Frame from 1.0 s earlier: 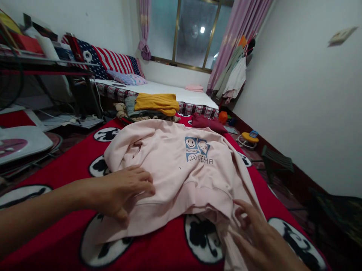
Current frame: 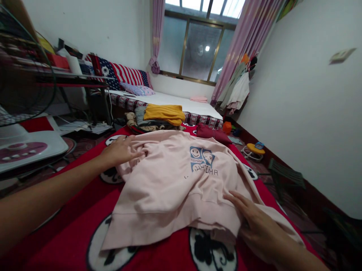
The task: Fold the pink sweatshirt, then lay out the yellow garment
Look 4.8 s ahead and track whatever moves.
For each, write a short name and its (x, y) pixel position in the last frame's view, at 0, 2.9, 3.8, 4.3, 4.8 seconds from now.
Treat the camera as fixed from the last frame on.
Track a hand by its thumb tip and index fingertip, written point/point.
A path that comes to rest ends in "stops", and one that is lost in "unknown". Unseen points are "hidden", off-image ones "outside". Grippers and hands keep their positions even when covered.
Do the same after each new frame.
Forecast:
pink sweatshirt: (178, 184) (196, 165) (195, 162) (194, 158) (172, 191)
right hand: (244, 227)/(223, 196) (211, 176)/(210, 163) (254, 190)/(239, 170) (243, 183)/(234, 174) (228, 182)/(222, 177)

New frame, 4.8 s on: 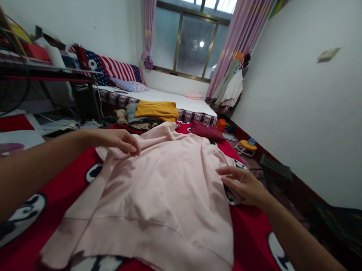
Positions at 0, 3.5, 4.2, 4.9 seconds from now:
pink sweatshirt: (164, 192) (174, 164) (172, 191) (171, 183)
left hand: (133, 154)/(137, 157) (118, 184)/(133, 180) unknown
right hand: (221, 180)/(216, 175) (230, 191)/(218, 184) (247, 222)/(258, 234) (189, 173)/(188, 162)

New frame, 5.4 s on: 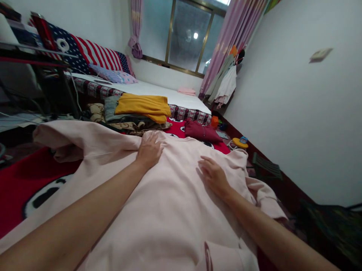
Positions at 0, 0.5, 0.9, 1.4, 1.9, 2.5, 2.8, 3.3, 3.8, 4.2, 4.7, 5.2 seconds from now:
pink sweatshirt: (167, 196) (170, 191) (169, 194) (162, 199) (162, 213) (162, 213) (167, 207) (164, 211) (160, 217) (168, 218) (171, 222) (192, 219)
left hand: (164, 148)/(164, 144) (172, 157)/(171, 143) (164, 148)/(158, 139) (151, 142)/(144, 131) (153, 162)/(153, 150) (148, 164)/(148, 154) (98, 138)/(101, 130) unknown
right hand: (202, 166)/(198, 162) (219, 148)/(221, 149) (214, 150)/(212, 148) (186, 158)/(191, 150) (186, 171)/(187, 159) (173, 186)/(168, 189) (165, 174)/(162, 176) (166, 177)/(162, 176) (170, 171)/(167, 168) (169, 175)/(166, 174) (166, 177)/(166, 160) (191, 159)/(191, 155)

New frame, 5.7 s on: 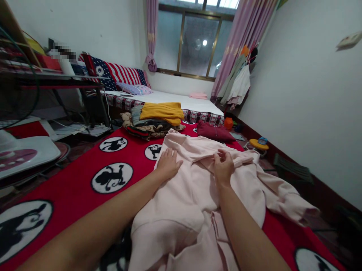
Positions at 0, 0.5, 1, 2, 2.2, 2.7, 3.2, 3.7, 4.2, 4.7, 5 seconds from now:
pink sweatshirt: (204, 196) (202, 191) (202, 177) (195, 174) (198, 175) (198, 176) (193, 174) (198, 177) (202, 196) (205, 194) (201, 194)
left hand: (181, 160)/(175, 151) (182, 161)/(176, 152) (182, 161)/(176, 151) (180, 159)/(179, 147) (179, 158)/(179, 148) (182, 160)/(179, 152) (182, 160)/(180, 152) (181, 160)/(175, 150) (180, 159)/(176, 150) (181, 160)/(178, 151) (185, 166)/(182, 153)
right hand: (216, 154)/(217, 150) (217, 156)/(216, 157) (180, 131)/(183, 130) unknown

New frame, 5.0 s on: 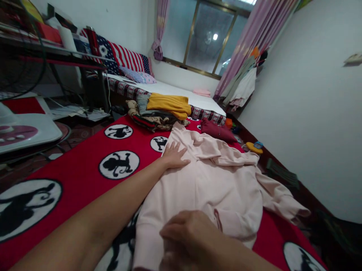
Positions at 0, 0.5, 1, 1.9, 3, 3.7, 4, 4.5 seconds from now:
pink sweatshirt: (206, 188) (200, 191) (202, 189) (207, 184) (203, 185) (196, 187) (201, 190) (203, 183)
right hand: (170, 259)/(162, 246) (241, 152)/(243, 153) unknown

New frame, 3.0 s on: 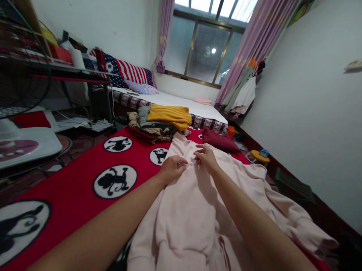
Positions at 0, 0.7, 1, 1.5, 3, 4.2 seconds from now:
pink sweatshirt: (206, 203) (198, 205) (204, 209) (206, 202) stops
left hand: (184, 167)/(188, 165) (173, 157)/(177, 154) (172, 157)/(175, 155) (171, 156)/(174, 155) unknown
right hand: (195, 154)/(195, 147) (176, 143)/(172, 141) (179, 154)/(175, 146) (194, 259)/(180, 238) (203, 168)/(203, 161) (215, 170)/(213, 163)

